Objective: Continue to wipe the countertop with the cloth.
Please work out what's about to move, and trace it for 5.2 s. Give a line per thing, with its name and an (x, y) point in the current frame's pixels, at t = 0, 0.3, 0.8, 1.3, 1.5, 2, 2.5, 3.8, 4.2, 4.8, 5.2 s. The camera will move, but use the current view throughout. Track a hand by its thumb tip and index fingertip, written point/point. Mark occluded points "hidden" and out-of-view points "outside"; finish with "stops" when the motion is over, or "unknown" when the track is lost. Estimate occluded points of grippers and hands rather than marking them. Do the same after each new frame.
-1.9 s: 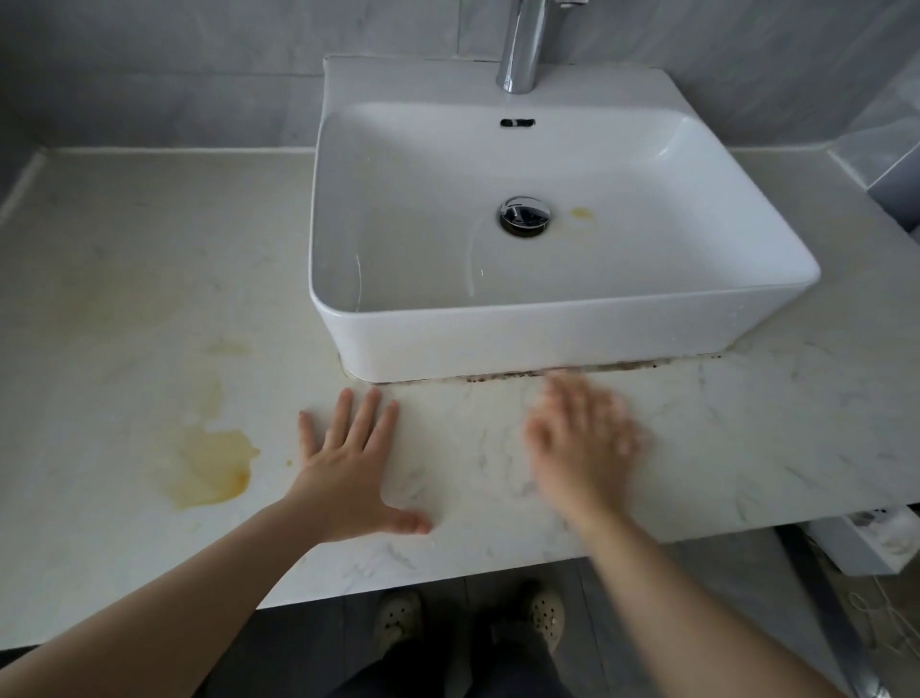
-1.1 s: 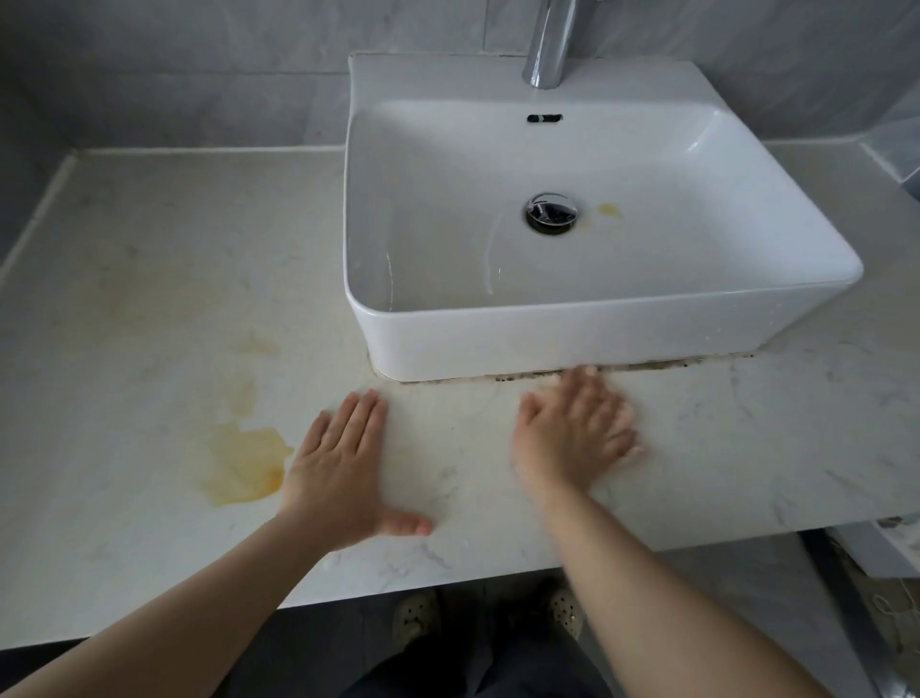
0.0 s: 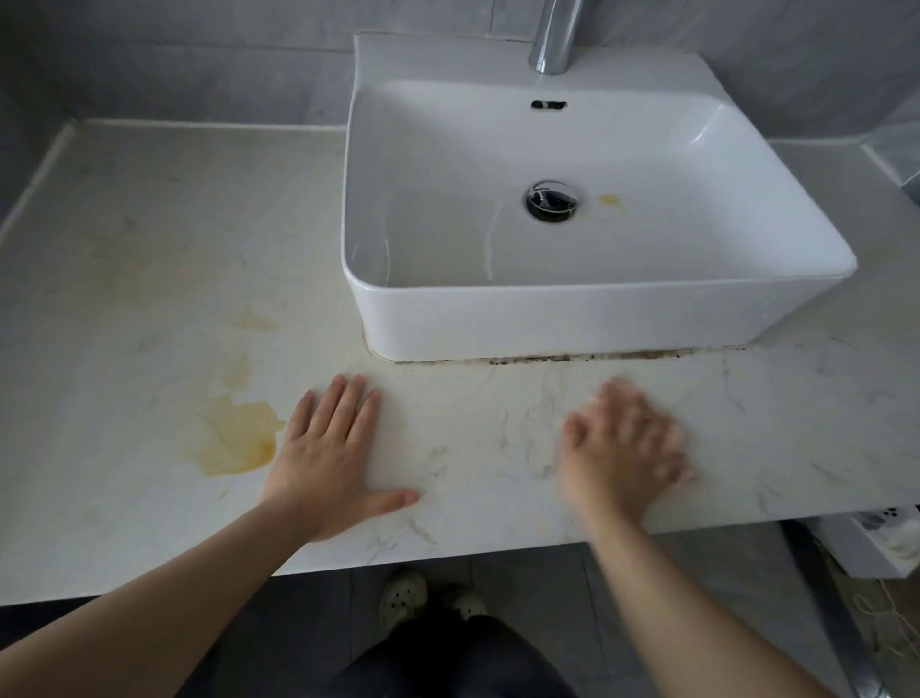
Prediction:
pink patterned cloth: (632, 432) (594, 422) (485, 431) (410, 430) (436, 426) (407, 425) (307, 406) (257, 459) (284, 368) (147, 400) (44, 388)
left hand: (416, 475)/(361, 408) (388, 436)/(359, 406) (368, 471)/(343, 407) (158, 486)/(122, 372) (131, 470)/(107, 379) (128, 469)/(106, 376) (115, 441)/(108, 377) (26, 462)/(29, 410) outside outside outside
right hand: (551, 416)/(574, 381) (544, 432)/(542, 389) (456, 446)/(461, 398) (346, 439)/(370, 388) (381, 405)/(428, 370) (339, 413)/(383, 376) (253, 419)/(292, 367) (157, 504)/(229, 442) (218, 390)/(258, 350) (73, 435)/(114, 395) outside/(23, 370)

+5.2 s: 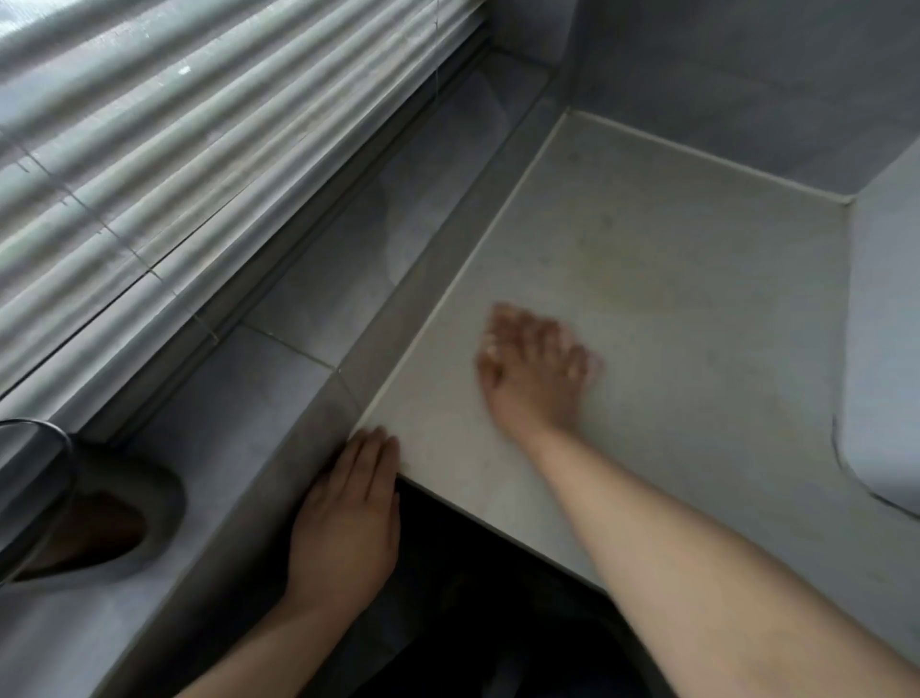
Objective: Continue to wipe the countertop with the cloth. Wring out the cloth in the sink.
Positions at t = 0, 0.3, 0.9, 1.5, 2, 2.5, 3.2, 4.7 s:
pink patterned cloth: (535, 348) (442, 407) (434, 413) (594, 362) (762, 401) (782, 397) (861, 388) outside
left hand: (389, 496)/(387, 455) (363, 496)/(371, 451) (380, 485)/(390, 439) (446, 421)/(438, 402) (595, 430)/(576, 389) (651, 417)/(620, 353) (671, 398)/(631, 345) (712, 419)/(669, 357)
right hand: (499, 358)/(515, 322) (389, 445)/(395, 405) (392, 463)/(386, 416) (546, 368)/(555, 327) (696, 400)/(716, 367) (734, 407)/(748, 364) (854, 347)/(855, 401) outside

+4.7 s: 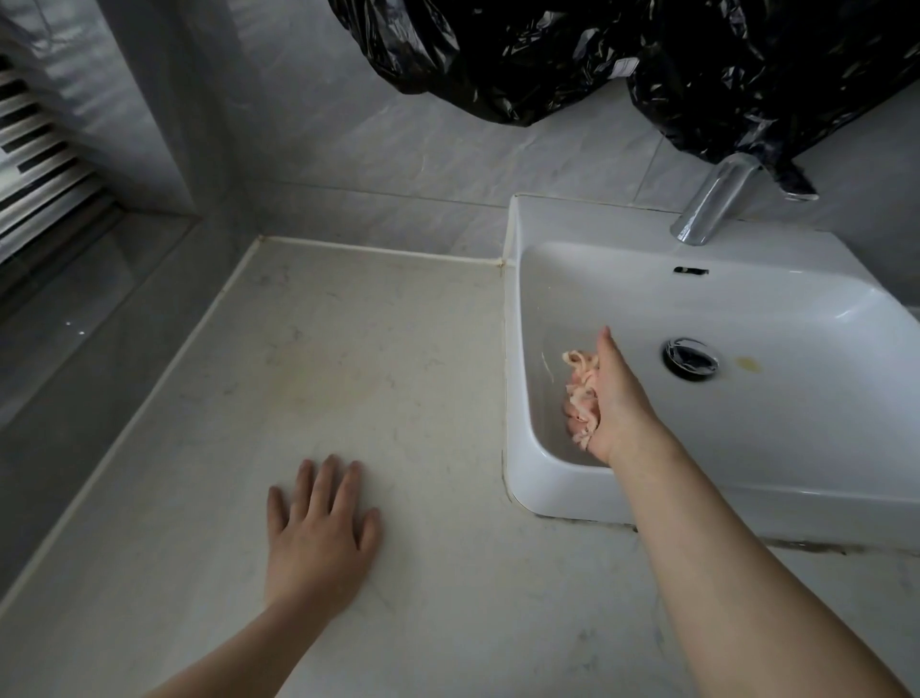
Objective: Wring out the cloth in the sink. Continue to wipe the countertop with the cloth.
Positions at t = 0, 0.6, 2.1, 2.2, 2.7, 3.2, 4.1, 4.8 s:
pink patterned cloth: (581, 399) (591, 414) (593, 411) (589, 410) (385, 536) (386, 514) (444, 455) (503, 538)
left hand: (370, 508)/(351, 451) (370, 508)/(351, 452) (371, 507)/(351, 453) (370, 506)/(350, 449) (326, 516)/(322, 500) (324, 535)/(321, 496) stops
right hand: (593, 330)/(566, 364) (584, 340)/(605, 378) (595, 370)/(617, 374) (592, 356)/(612, 371) (410, 508)/(434, 475) (424, 468)/(414, 468) (416, 475)/(440, 438) (480, 556)/(496, 510)

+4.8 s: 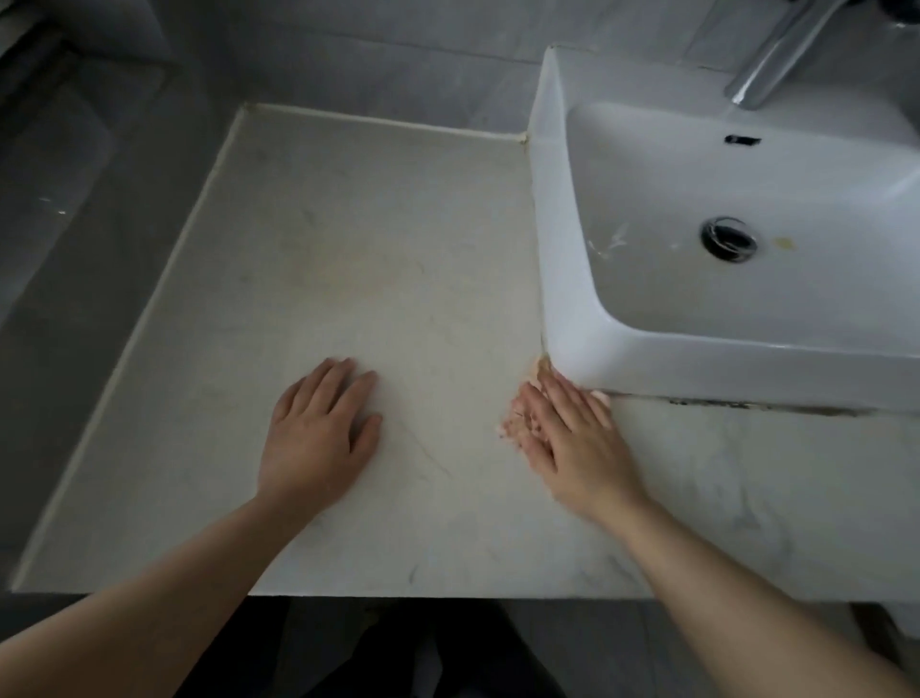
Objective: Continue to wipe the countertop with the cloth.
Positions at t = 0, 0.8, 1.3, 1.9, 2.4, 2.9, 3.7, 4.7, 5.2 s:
pink patterned cloth: (546, 412) (683, 444) (546, 451) (355, 460) (227, 483) (143, 448) (389, 340) (446, 273) (256, 339)
left hand: (372, 415)/(361, 382) (373, 415)/(361, 379) (375, 418)/(360, 383) (264, 494)/(228, 431) (137, 525)/(121, 497) (109, 537)/(108, 506) (222, 416)/(215, 386) (254, 374)/(192, 339) (187, 377)/(161, 375)
right hand: (527, 427)/(536, 388) (644, 444)/(668, 408) (534, 471)/(550, 432) (318, 513)/(349, 451) (187, 547)/(208, 462) (104, 479)/(98, 415) (346, 364)/(380, 330) (394, 291)/(440, 273) (236, 367)/(233, 339)

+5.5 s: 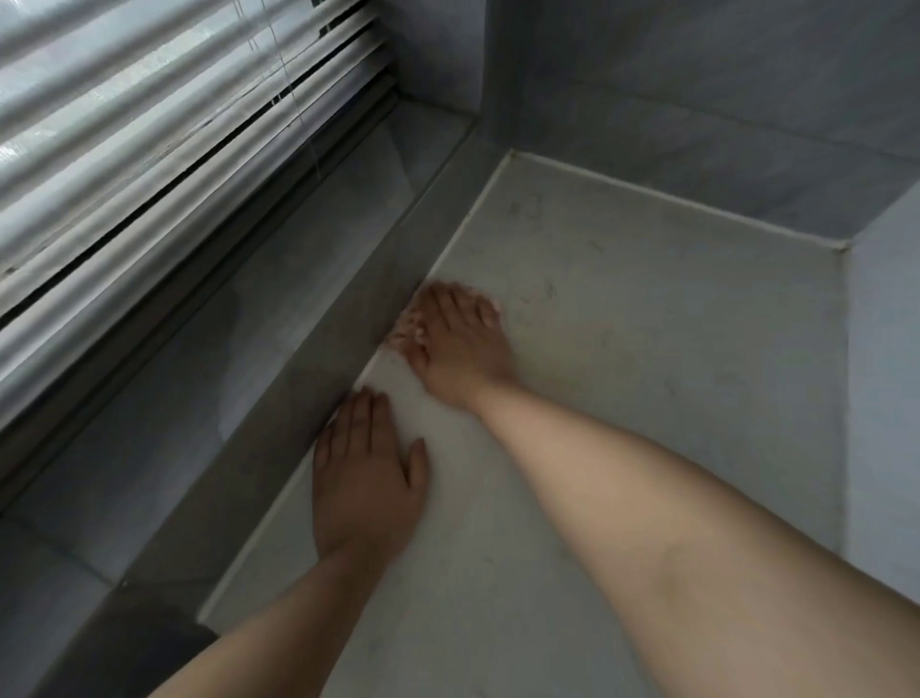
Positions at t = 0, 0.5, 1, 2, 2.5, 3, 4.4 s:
pink patterned cloth: (438, 321) (595, 345) (615, 364) (760, 452) (681, 446) (460, 398) (693, 382)
left hand: (409, 443)/(370, 415) (420, 446)/(374, 416) (432, 447)/(376, 418) (472, 475)/(447, 407) (439, 463)/(429, 385) (358, 493)/(356, 452) (474, 385)/(451, 345)
right hand: (419, 332)/(438, 283) (556, 346)/(579, 316) (589, 371)/(607, 326) (684, 447)/(708, 419) (647, 454)/(660, 426) (449, 416)/(454, 368) (629, 390)/(655, 368)

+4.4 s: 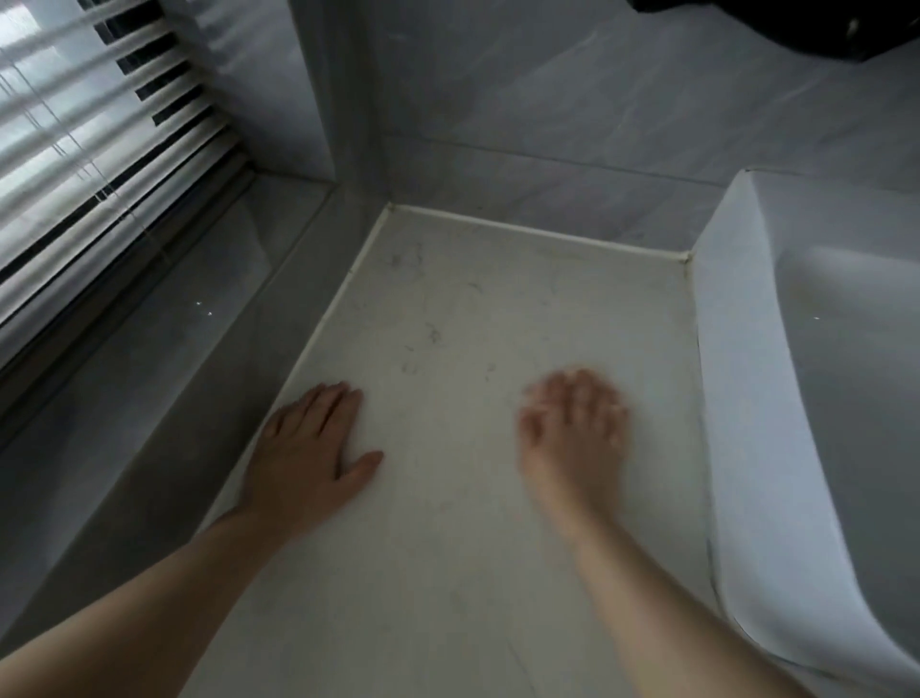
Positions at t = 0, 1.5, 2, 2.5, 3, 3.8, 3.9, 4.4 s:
pink patterned cloth: (572, 403) (456, 325) (514, 312) (522, 245) (407, 216) (380, 312) (369, 303) (360, 367)
left hand: (365, 443)/(344, 404) (377, 411)/(342, 371) (378, 395)/(338, 372) (377, 414)/(342, 368) (379, 417)/(347, 368) (313, 451)/(310, 425) (294, 485)/(291, 456) (261, 504)/(257, 479)
right hand: (515, 421)/(541, 394) (438, 338)/(434, 317) (505, 319)/(518, 296) (506, 242)/(539, 233) (385, 219)/(392, 198) (365, 323)/(366, 290) (347, 321)/(357, 281) (357, 379)/(350, 352)

